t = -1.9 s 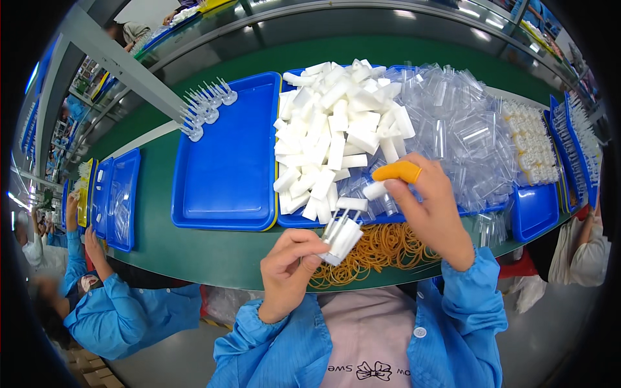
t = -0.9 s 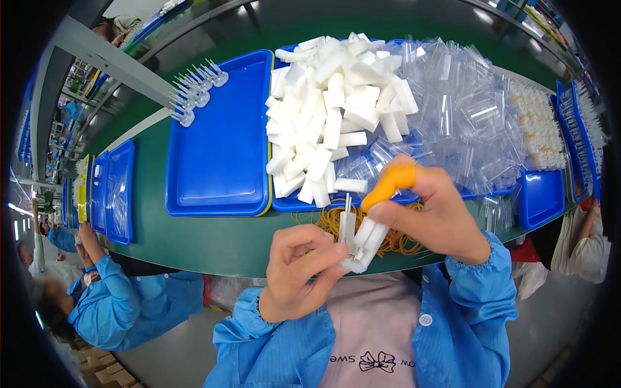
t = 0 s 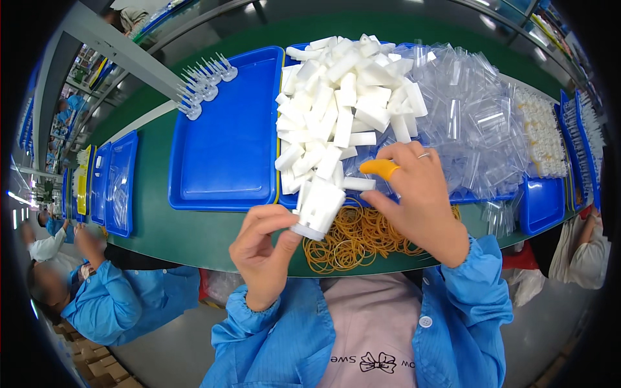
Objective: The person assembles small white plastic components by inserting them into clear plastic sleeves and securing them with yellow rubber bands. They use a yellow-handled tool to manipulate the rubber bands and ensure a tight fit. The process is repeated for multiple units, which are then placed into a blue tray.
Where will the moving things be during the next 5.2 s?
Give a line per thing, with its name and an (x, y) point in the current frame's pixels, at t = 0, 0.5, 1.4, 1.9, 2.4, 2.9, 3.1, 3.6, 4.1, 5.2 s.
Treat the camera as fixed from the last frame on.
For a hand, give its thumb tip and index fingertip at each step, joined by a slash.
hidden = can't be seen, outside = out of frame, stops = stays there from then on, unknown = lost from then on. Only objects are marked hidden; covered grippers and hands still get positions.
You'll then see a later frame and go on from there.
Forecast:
pronged plastic holder with white foam inserts: (317, 209) (359, 243) (380, 258) (369, 245) (348, 228) (360, 237) (394, 251) (407, 260) (404, 257) (417, 257)
white foam wedge: (358, 183) (392, 172) (384, 258) hidden hidden hidden hidden hidden hidden hidden
clear plastic sleeve: hidden hidden hidden hidden (495, 226) (449, 268) (467, 261) (445, 250) (445, 257) (425, 270)
left hand: (300, 232)/(293, 219) (335, 262)/(340, 252) (358, 280)/(356, 267) (363, 275)/(344, 214) (352, 256)/(325, 193) (358, 261)/(340, 204) (385, 285)/(377, 230) (397, 290)/(399, 250) (398, 294)/(402, 263) (401, 285)/(397, 248)
right hand: (372, 189)/(374, 173) (409, 178)/(402, 159) (394, 256)/(388, 237) (482, 241)/(492, 222) (486, 223)/(498, 217) (460, 279)/(459, 262) (473, 271)/(483, 246) (456, 248)/(456, 238) (449, 258)/(455, 240) (438, 272)/(454, 252)

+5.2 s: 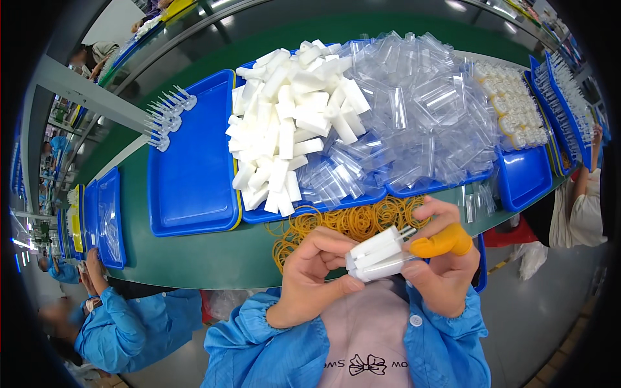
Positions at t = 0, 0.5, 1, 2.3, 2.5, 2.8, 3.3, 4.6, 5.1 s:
pronged plastic holder with white foam inserts: (376, 256) (354, 234) (340, 227) (342, 226) (342, 229) (382, 255) (393, 264) (385, 261) (382, 250)
clear plastic sleeve: hidden hidden (457, 200) (439, 221) (454, 224) (471, 230) (437, 253) (407, 273) (394, 265)
left hand: (363, 286)/(352, 249) (342, 263)/(324, 215) (330, 249)/(312, 203) (326, 249)/(316, 208) (331, 249)/(317, 205) (370, 285)/(356, 231) (379, 297)/(376, 248) (365, 287)/(362, 249) (358, 273)/(352, 239)
right hand: (398, 270)/(413, 247) (432, 241)/(445, 205) (455, 211)/(466, 203) (439, 232)/(444, 216) (449, 227)/(457, 209) (473, 239)/(485, 207) (436, 265)/(455, 231) (419, 278)/(429, 257) (442, 258)/(452, 231)

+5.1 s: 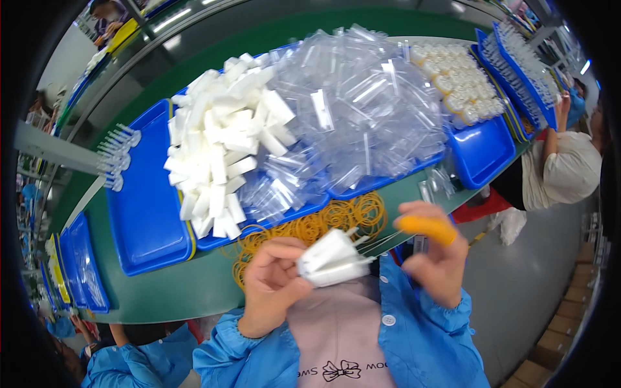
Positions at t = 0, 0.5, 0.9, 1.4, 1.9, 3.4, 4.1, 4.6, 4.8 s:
pronged plastic holder with white foam inserts: (332, 259) (317, 254) (330, 261) (351, 268) (356, 268) (341, 243) (350, 256) (323, 248) (324, 248)
clear plastic sleeve: (347, 272) (331, 266) hidden hidden hidden hidden hidden hidden hidden
clear plastic sleeve: hidden (426, 209) (424, 237) (403, 240) (399, 248) (378, 246) (358, 269) hidden hidden
left hand: (312, 286)/(299, 252) (298, 279)/(284, 248) (318, 292)/(292, 236) (342, 297)/(332, 256) (344, 297)/(344, 261) (331, 279)/(316, 242) (331, 282)/(321, 250) (300, 272)/(290, 237) (300, 272)/(290, 238)
right hand: (399, 256)/(404, 227) (420, 215)/(430, 205) (441, 233)/(436, 217) (419, 232)/(424, 213) (424, 237)/(429, 220) (401, 244)/(405, 223) (377, 268)/(382, 256) (441, 209)/(448, 195) (435, 206)/(446, 198)

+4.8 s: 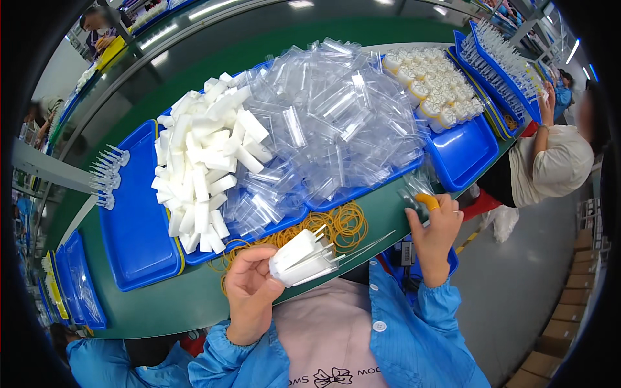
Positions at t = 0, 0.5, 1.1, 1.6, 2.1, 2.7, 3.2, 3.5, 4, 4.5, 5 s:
pronged plastic holder with white foam inserts: (302, 259) (324, 268) (332, 275) (335, 276) (320, 265) (319, 267) (301, 261) (319, 269) (325, 272) (334, 276) (329, 290)
clear plastic sleeve: (409, 199) (406, 241) (366, 256) (360, 263) (343, 265) hidden hidden hidden hidden hidden hidden
clear plastic sleeve: hidden hidden hidden hidden (404, 188) (404, 188) (404, 188) (391, 238) (360, 252) (345, 264) hidden
left hand: (280, 282)/(269, 250) (306, 293)/(293, 261) (322, 304)/(314, 268) (322, 304)/(323, 275) (305, 290)/(295, 252) (304, 295)/(289, 260) (286, 289)/(271, 254) (309, 301)/(291, 266) (320, 301)/(301, 271) (328, 307)/(314, 261) (322, 284)/(350, 261)
right hand: (415, 211)/(425, 202) (421, 235)/(416, 223) (380, 253)/(383, 236) (370, 267)/(374, 248) (365, 263)/(371, 245) (386, 246)/(387, 221) (415, 206)/(422, 191) (405, 240)/(408, 217) (364, 260)/(383, 224) (358, 275)/(378, 238) (333, 329)/(328, 250)

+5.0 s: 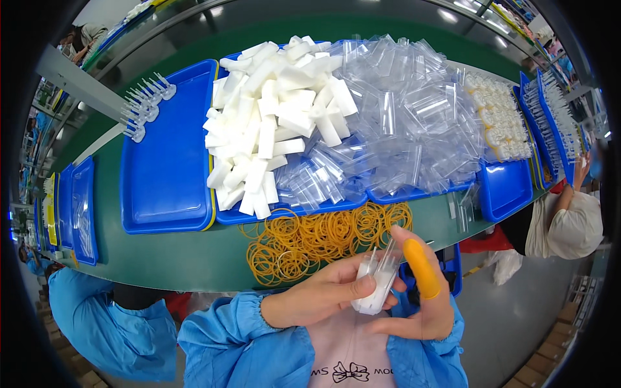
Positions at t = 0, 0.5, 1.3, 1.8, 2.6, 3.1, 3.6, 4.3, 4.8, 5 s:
pronged plastic holder with white foam inserts: (374, 284) (356, 288) (354, 281) (355, 264) (353, 251) (327, 262) (338, 258) (293, 287) (324, 275) (268, 245)
yellow rubber band: hidden hidden (376, 265) (345, 277) (376, 254) (328, 274) (317, 234) (340, 290) (312, 286) (265, 239)
left hand: (375, 278)/(395, 260) (358, 278)/(386, 268) (374, 301)/(376, 254) (364, 279)/(363, 247) (373, 253)/(351, 231) (360, 278)/(351, 203) (361, 301)/(378, 246) (323, 316)/(328, 256) (343, 286)/(345, 242) (278, 251)/(291, 218)
right hand: (369, 324)/(398, 245) (369, 326)/(376, 266) (379, 266)/(385, 256) (342, 300)/(337, 288) (346, 305)/(333, 294) (345, 291)/(340, 269) (320, 223)/(308, 229) (388, 311)/(377, 288) (358, 295)/(367, 264) (397, 268)/(403, 256)

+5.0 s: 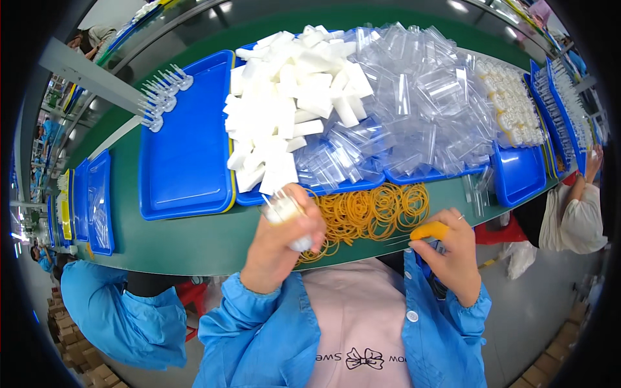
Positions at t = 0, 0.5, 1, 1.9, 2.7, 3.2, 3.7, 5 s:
pronged plastic holder with white foam inserts: (288, 221) (299, 229) (350, 239) (368, 256) (359, 267) (363, 266) (361, 265) (356, 259)
yellow rubber band: (285, 215) (299, 225) (348, 252) (360, 260) (357, 270) (360, 271) (360, 269) (355, 262)
metal tweezers: (408, 240) (441, 238) (445, 239) (455, 222) (457, 218) (435, 220) (454, 213) (426, 229)
left hand: (298, 225)/(311, 196) (243, 215)/(317, 188) (362, 265)/(368, 219) (383, 286)/(388, 235) (360, 284)/(383, 255) (362, 278)/(373, 247) (357, 269)/(371, 243) (337, 233)/(381, 232)
right hand: (415, 250)/(420, 237) (431, 244)/(435, 230) (427, 242)/(424, 236) (443, 233)/(430, 225) (425, 236)/(417, 229) (410, 242)/(400, 238) (429, 230)/(418, 222) (423, 240)/(427, 227)

